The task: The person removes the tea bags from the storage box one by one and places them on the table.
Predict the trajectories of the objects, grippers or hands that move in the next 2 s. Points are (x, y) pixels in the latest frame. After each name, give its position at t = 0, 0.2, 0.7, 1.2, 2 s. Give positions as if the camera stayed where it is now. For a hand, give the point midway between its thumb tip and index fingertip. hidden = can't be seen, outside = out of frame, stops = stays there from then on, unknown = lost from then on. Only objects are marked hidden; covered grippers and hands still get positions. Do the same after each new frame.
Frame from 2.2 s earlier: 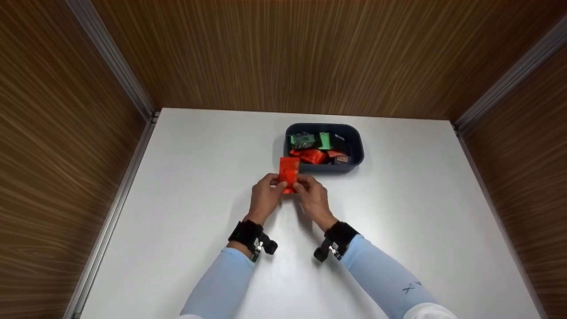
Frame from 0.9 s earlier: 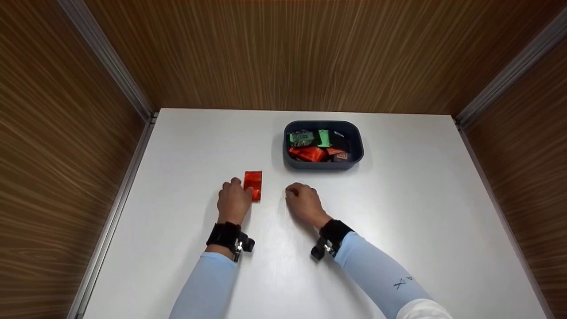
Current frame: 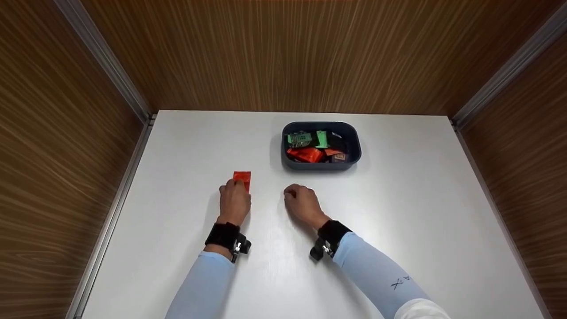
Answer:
shiny red foil tea packet: (242, 183) (236, 181) (225, 179) (226, 179) (224, 184)
left hand: (251, 190) (246, 190) (234, 187) (236, 185) (288, 156)
right hand: (291, 192) (291, 193) (291, 193) (292, 193) (327, 159)

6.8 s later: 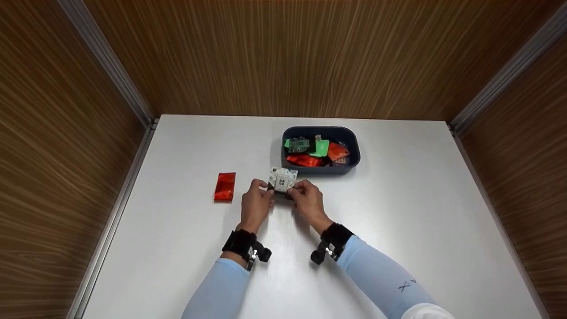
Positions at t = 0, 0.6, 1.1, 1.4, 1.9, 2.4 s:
white and black tea bag: (283, 182) (267, 186) (262, 187) (260, 188) (260, 183) (253, 184)
left hand: (276, 186) (265, 192) (265, 195) (263, 195) (271, 191) (264, 191)
right hand: (296, 188) (283, 189) (277, 188) (275, 189) (276, 189) (288, 188)

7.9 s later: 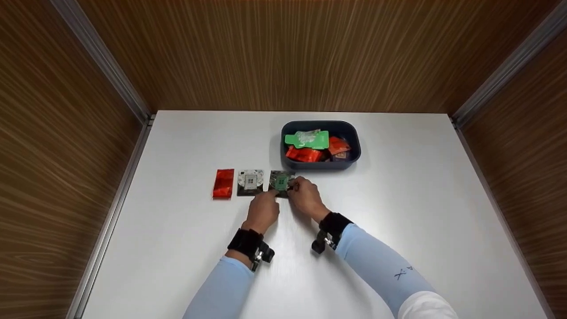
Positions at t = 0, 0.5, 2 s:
green and black tea bag: (282, 183) (279, 182) (268, 180)
left hand: (281, 195) (283, 195) (309, 157)
right hand: (294, 186) (293, 185) (327, 146)

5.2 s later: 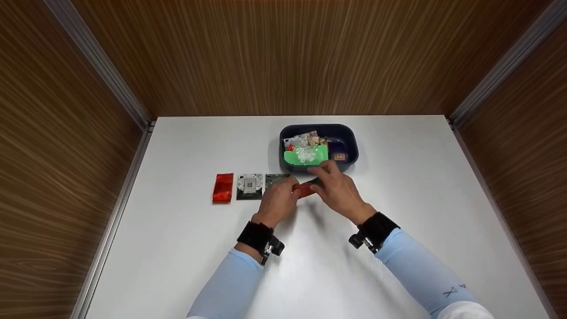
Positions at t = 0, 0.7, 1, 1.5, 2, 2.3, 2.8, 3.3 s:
left hand: (303, 187) (305, 188) (302, 192) (306, 198) (307, 198) (308, 200) (309, 198) (309, 175)
right hand: (316, 177) (323, 180) (322, 186) (323, 191) (318, 187) (317, 189) (324, 181) (338, 149)

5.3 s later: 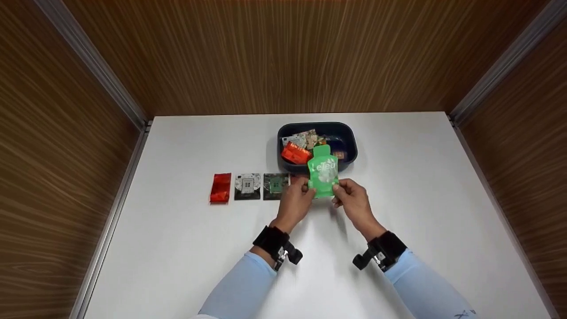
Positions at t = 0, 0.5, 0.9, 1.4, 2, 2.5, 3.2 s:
bright green bottle-shaped sachet: (323, 173) (333, 201) (335, 200) (333, 195) stops
left hand: (319, 184) (328, 204) (334, 212) (332, 211) (331, 212) (326, 201) (303, 156)
right hand: (338, 184) (348, 207) (350, 205) (351, 202) (352, 204) (350, 194) (316, 148)

